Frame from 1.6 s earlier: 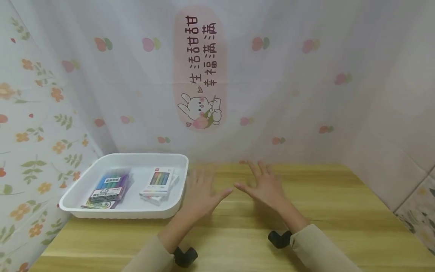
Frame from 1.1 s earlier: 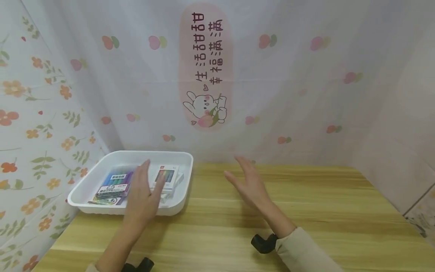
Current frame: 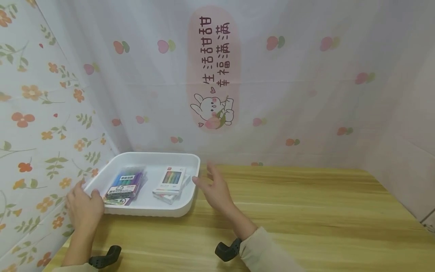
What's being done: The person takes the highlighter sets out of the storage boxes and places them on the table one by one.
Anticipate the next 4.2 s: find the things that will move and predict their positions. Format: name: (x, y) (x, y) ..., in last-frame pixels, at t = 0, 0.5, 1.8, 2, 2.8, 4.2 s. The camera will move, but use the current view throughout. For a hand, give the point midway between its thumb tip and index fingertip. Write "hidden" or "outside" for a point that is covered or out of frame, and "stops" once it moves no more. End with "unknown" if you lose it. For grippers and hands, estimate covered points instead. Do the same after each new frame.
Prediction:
white plastic storage tray: (143, 184) (144, 184) (157, 186) (159, 186) (175, 188) (220, 195)
left hand: (86, 186) (88, 190) (95, 188) (97, 189) (114, 192) (163, 198)
right hand: (203, 169) (193, 183) (207, 187) (209, 188) (227, 191) (279, 196)

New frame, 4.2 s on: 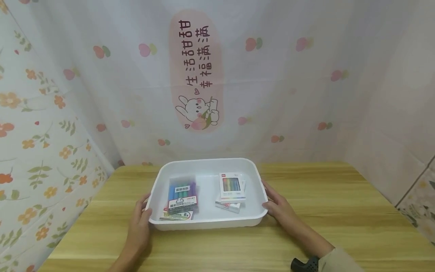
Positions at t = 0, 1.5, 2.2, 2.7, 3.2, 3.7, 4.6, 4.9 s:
white plastic storage tray: (207, 193) (228, 192) stops
white highlighter box with rainbow pens on front: (232, 187) (232, 187) (232, 187) (232, 187) (232, 187) (245, 178) stops
left hand: (151, 200) (178, 179) stops
right hand: (264, 191) (283, 189) (262, 164) (251, 170) (251, 176) (253, 183) stops

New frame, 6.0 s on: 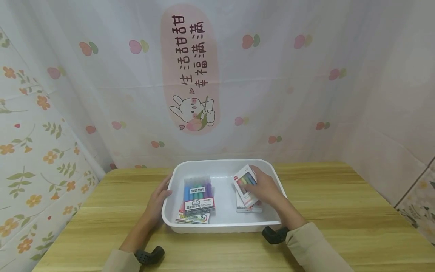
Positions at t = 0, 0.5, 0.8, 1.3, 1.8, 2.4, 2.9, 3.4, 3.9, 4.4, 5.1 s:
white plastic storage tray: (224, 196) (224, 196) (223, 196) (218, 196) (216, 195) (213, 194) stops
white highlighter box with rainbow pens on front: (249, 184) (255, 174) (267, 166) (281, 163) (292, 167) (285, 177) (281, 183) (278, 184) stops
left hand: (173, 182) (173, 183) (172, 184) (168, 184) (165, 184) stops
right hand: (250, 176) (259, 165) (270, 157) (285, 153) (296, 158) (290, 170) (285, 176) (280, 181) (279, 183) (279, 186) (278, 182)

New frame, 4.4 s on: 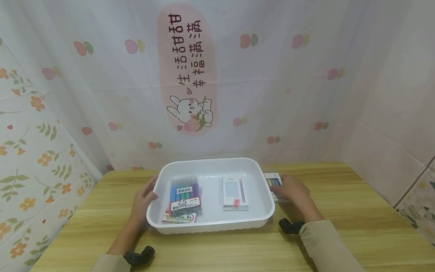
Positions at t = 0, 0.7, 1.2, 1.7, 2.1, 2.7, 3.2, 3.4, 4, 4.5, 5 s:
white highlighter box with red sticker: (235, 192) (235, 192) (235, 192) (235, 192) (235, 192) (235, 192) (235, 192) (231, 194) (232, 194) (226, 200) (226, 200)
right hand: (278, 187) (277, 183) (273, 174) (258, 172) (245, 168) (238, 178) (238, 184) (236, 186) (235, 187) (231, 189) (229, 188)

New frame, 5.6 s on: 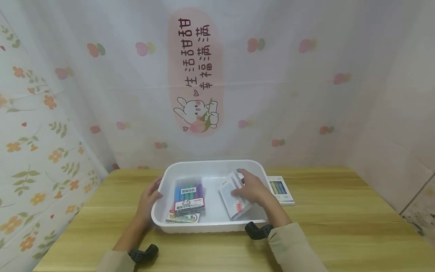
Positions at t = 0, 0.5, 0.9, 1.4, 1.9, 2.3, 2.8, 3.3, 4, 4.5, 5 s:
white highlighter box with red sticker: (235, 195) (244, 179) (262, 172) (292, 171) (302, 173) (302, 178) (301, 184) (300, 188) (298, 189) stops
right hand: (237, 182) (248, 166) (266, 159) (298, 159) (309, 161) (309, 168) (309, 174) (308, 178) (305, 182) stops

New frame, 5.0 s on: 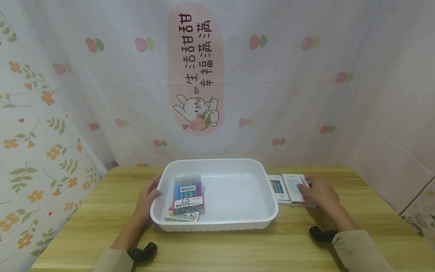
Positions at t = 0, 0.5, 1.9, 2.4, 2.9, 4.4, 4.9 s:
right hand: (306, 184) (303, 181) (214, 176) (201, 172) (203, 181) (201, 191) (204, 192)

